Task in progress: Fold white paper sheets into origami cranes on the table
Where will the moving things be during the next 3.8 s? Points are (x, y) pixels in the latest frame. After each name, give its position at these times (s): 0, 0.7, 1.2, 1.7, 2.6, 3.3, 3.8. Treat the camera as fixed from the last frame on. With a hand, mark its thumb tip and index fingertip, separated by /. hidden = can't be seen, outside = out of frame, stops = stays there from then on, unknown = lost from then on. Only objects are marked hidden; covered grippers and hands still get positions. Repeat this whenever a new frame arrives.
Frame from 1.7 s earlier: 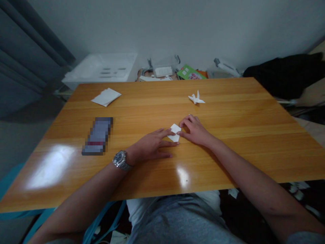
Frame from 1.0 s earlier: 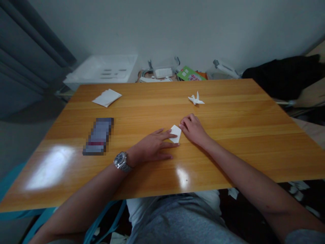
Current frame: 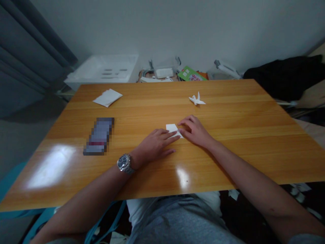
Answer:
left hand: (174, 151)/(181, 137) (171, 140)/(174, 132) (172, 140)/(172, 135) (170, 134)/(169, 134) (173, 142)/(174, 132) (173, 148)/(176, 133) (174, 147)/(175, 134)
right hand: (180, 129)/(179, 126) (177, 134)/(174, 132) (176, 138)/(172, 133) (175, 135)/(172, 134) (180, 133)/(175, 131) (181, 133)/(174, 129) (183, 130)/(177, 124)

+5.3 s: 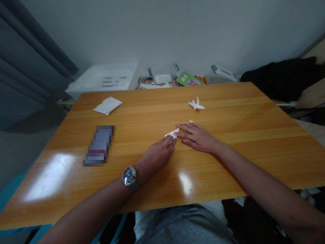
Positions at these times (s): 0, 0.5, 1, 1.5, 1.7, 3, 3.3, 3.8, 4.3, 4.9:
left hand: (172, 149)/(179, 141) (170, 149)/(178, 143) (171, 149)/(177, 142) (169, 148)/(177, 140) (169, 148)/(177, 140) (172, 151)/(176, 141) (169, 147)/(172, 138) (170, 146)/(171, 134) (171, 147)/(174, 136) (169, 139)/(168, 132)
right hand: (183, 142)/(175, 135) (184, 144)/(175, 136) (183, 139)/(177, 129) (184, 140)/(177, 130) (183, 146)/(174, 136) (184, 140)/(177, 130) (184, 142)/(177, 134) (181, 150)/(174, 142) (180, 133)/(177, 131) (176, 138)/(176, 133)

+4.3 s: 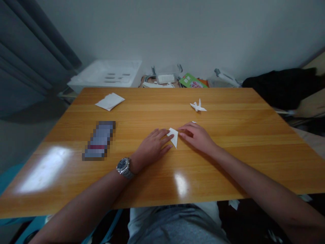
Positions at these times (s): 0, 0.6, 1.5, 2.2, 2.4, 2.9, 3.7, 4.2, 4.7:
left hand: (170, 146)/(174, 136) (169, 138)/(169, 132) (171, 138)/(169, 131) (174, 137)/(171, 136) (172, 137)/(169, 136) (172, 136)/(171, 132) (172, 135)/(172, 133) stops
right hand: (180, 134)/(178, 131) (176, 138)/(176, 133) (175, 138)/(176, 132) (175, 136)/(176, 135) (175, 136)/(176, 136) (177, 134)/(179, 135) (176, 135)/(176, 137) stops

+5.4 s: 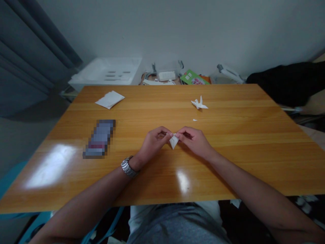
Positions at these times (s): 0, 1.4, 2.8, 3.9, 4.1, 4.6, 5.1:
left hand: (173, 135)/(171, 137) (171, 134)/(171, 135) (172, 142)/(168, 135) (173, 142)/(173, 130) (173, 142)/(175, 131) (170, 138)/(170, 137) (168, 139)/(172, 131)
right hand: (176, 135)/(176, 138) (177, 136)/(174, 140) (178, 134)/(176, 134) (178, 134)/(175, 132) (179, 138)/(175, 133) (179, 137)/(174, 133) (179, 136)/(177, 135)

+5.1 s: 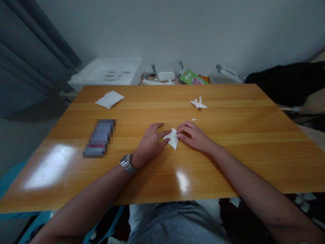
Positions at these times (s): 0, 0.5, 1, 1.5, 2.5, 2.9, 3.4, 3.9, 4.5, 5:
partly folded white origami paper: (173, 138) (174, 139) (174, 139) (174, 140) (173, 139) (173, 139) (173, 140) (174, 135) (173, 131) (172, 129)
left hand: (168, 139)/(171, 131) (168, 139)/(171, 131) (170, 139)/(176, 133) (170, 140)/(175, 135) (173, 143)/(174, 135) (170, 139)/(172, 136) (169, 138)/(171, 134) (170, 132)/(169, 133) (168, 131)/(169, 130) (170, 123)/(171, 122)
right hand: (178, 136)/(176, 135) (180, 138)/(180, 138) (179, 140)/(176, 142) (179, 144)/(176, 143) (179, 139)/(179, 141) (177, 142)/(175, 140) (177, 137)/(174, 136) (177, 134)/(180, 136) (177, 133)/(176, 130) (176, 133)/(176, 129)

